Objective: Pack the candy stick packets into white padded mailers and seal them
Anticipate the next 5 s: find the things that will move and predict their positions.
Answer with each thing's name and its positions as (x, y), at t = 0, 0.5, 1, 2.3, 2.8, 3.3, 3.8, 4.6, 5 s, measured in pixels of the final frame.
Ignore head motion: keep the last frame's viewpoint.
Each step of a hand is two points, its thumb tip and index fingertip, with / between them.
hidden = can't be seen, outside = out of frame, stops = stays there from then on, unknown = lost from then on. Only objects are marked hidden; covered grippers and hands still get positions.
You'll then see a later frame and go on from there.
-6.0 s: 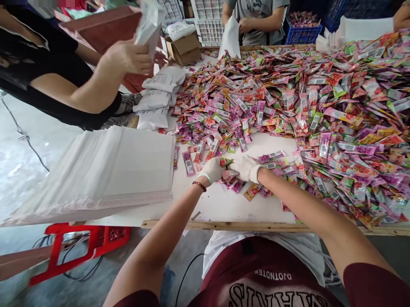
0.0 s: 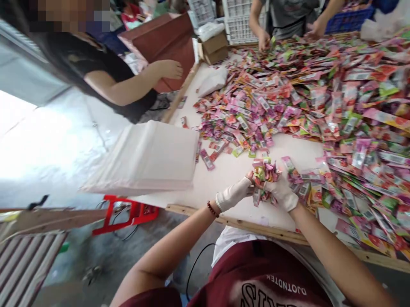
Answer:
bunch of colorful candy stick packets: (263, 177) (268, 185) (267, 195) hidden (262, 189) (263, 186) (268, 191) (272, 162) (277, 141)
white padded mailer: (172, 154) (171, 157) (230, 173) (237, 168) (234, 168) (233, 162) (235, 161) (248, 159) (245, 166)
left hand: (251, 171)/(262, 177) (171, 176)/(173, 175) (259, 180)/(260, 181) (258, 185)/(261, 185) (257, 175)/(259, 177) (261, 176)/(261, 175) (263, 177)/(263, 175) (249, 149)/(242, 153) (253, 140)/(243, 145)
right hand: (254, 184)/(256, 174) (262, 192)/(264, 184) (269, 205)/(264, 188) unknown

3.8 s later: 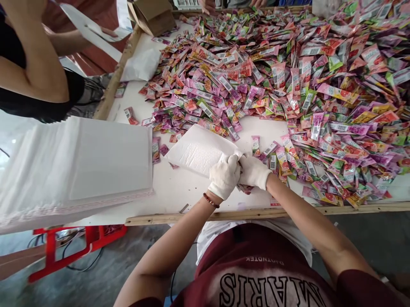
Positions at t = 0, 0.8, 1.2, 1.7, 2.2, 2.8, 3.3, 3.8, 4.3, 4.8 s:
bunch of colorful candy stick packets: (243, 177) (240, 148) (239, 123) (217, 94) hidden hidden hidden hidden hidden hidden
white padded mailer: (202, 153) (214, 149) (211, 155) (230, 124) (216, 149) (219, 153) (224, 160) (215, 160) (219, 162) (218, 153)
left hand: (236, 165)/(236, 163) (212, 137)/(204, 144) (212, 126)/(201, 134) (195, 95)/(182, 106) (230, 152)/(226, 157) (241, 174)/(243, 175) (228, 163)/(228, 150) (235, 166)/(238, 154) (232, 165)/(238, 156) (231, 168)/(237, 154)
right hand: (238, 177)/(235, 161) (281, 138)/(273, 134) (254, 129)/(263, 139) (258, 83)/(278, 87) (257, 173)/(266, 180) (237, 171)/(233, 173) unknown

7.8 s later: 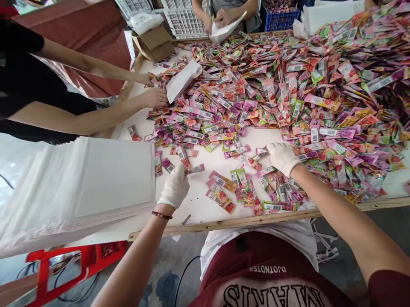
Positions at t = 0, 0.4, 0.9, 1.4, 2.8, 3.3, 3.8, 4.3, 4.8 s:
bunch of colorful candy stick packets: (193, 170) (224, 180) (240, 179) (235, 170) (226, 194) (227, 196) (254, 199) (275, 207) (270, 201)
left hand: (185, 176)/(189, 172) (220, 183)/(224, 178) (231, 183)/(244, 175) (228, 172)/(238, 168) (216, 192)/(222, 185) (221, 198)/(225, 190) (249, 203)/(256, 191) (269, 208)/(271, 205) (262, 198)/(270, 193)
right hand: (272, 152)/(268, 151) (245, 162)/(246, 154) (264, 152)/(259, 144) (249, 150)/(249, 143) (264, 183)/(253, 180) (258, 193)/(249, 193) (285, 175)/(288, 171) (279, 196)/(278, 192) (303, 171)/(303, 168)

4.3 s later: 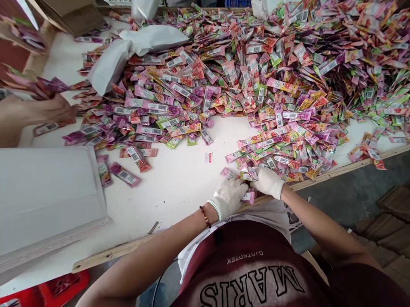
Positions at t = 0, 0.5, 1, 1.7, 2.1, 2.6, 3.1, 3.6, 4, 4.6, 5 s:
bunch of colorful candy stick packets: (247, 195) (242, 191) (242, 194) (247, 139) (234, 150) (224, 149) (217, 154) (217, 153) (208, 151) (207, 155) (213, 167)
left hand: (242, 198)/(244, 194) (233, 190)/(241, 183) (236, 192)/(238, 190) (247, 146)/(243, 138) (235, 156)/(228, 149) (222, 158)/(220, 147) (218, 160)/(215, 151) (218, 160)/(214, 151) (216, 156)/(212, 153) (207, 154)/(218, 151) (168, 181)/(166, 166)
right hand: (251, 184)/(250, 180) (269, 157)/(270, 154) (241, 157)/(237, 153) (275, 137)/(275, 132) (270, 132)/(275, 129) (271, 137)/(277, 136) (268, 142)/(268, 134) (271, 140)/(264, 132) (277, 94)/(280, 85) (198, 179)/(194, 156) (203, 176)/(202, 171)

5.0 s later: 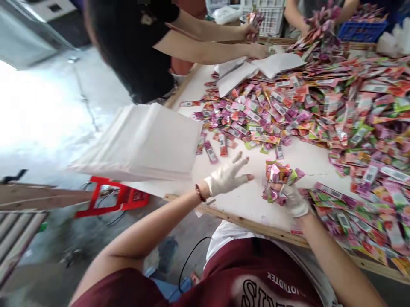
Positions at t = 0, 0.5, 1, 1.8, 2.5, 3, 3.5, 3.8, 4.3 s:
bunch of colorful candy stick packets: (279, 181) (289, 184) (280, 190) (273, 187) (273, 190) (294, 171) (313, 140) (321, 131) (301, 126)
white padded mailer: (172, 143) (179, 145) (247, 167) (247, 159) (247, 157) (251, 164) (292, 163) (300, 154) (301, 140)
left hand: (242, 172)/(244, 160) (182, 162)/(182, 159) (267, 183)/(271, 183) (270, 179)/(274, 175) (271, 183)/(273, 183) (276, 162)/(268, 166) (289, 141)/(280, 145) (293, 126)/(284, 134) (281, 113)/(278, 120)
right hand: (269, 184)/(266, 178) (276, 189)/(274, 181) (276, 203)/(276, 195) (268, 196)/(273, 178) (271, 191)/(274, 181) (311, 171)/(305, 161) (330, 144)/(332, 152) (346, 122)/(357, 131) (338, 140)/(346, 156)

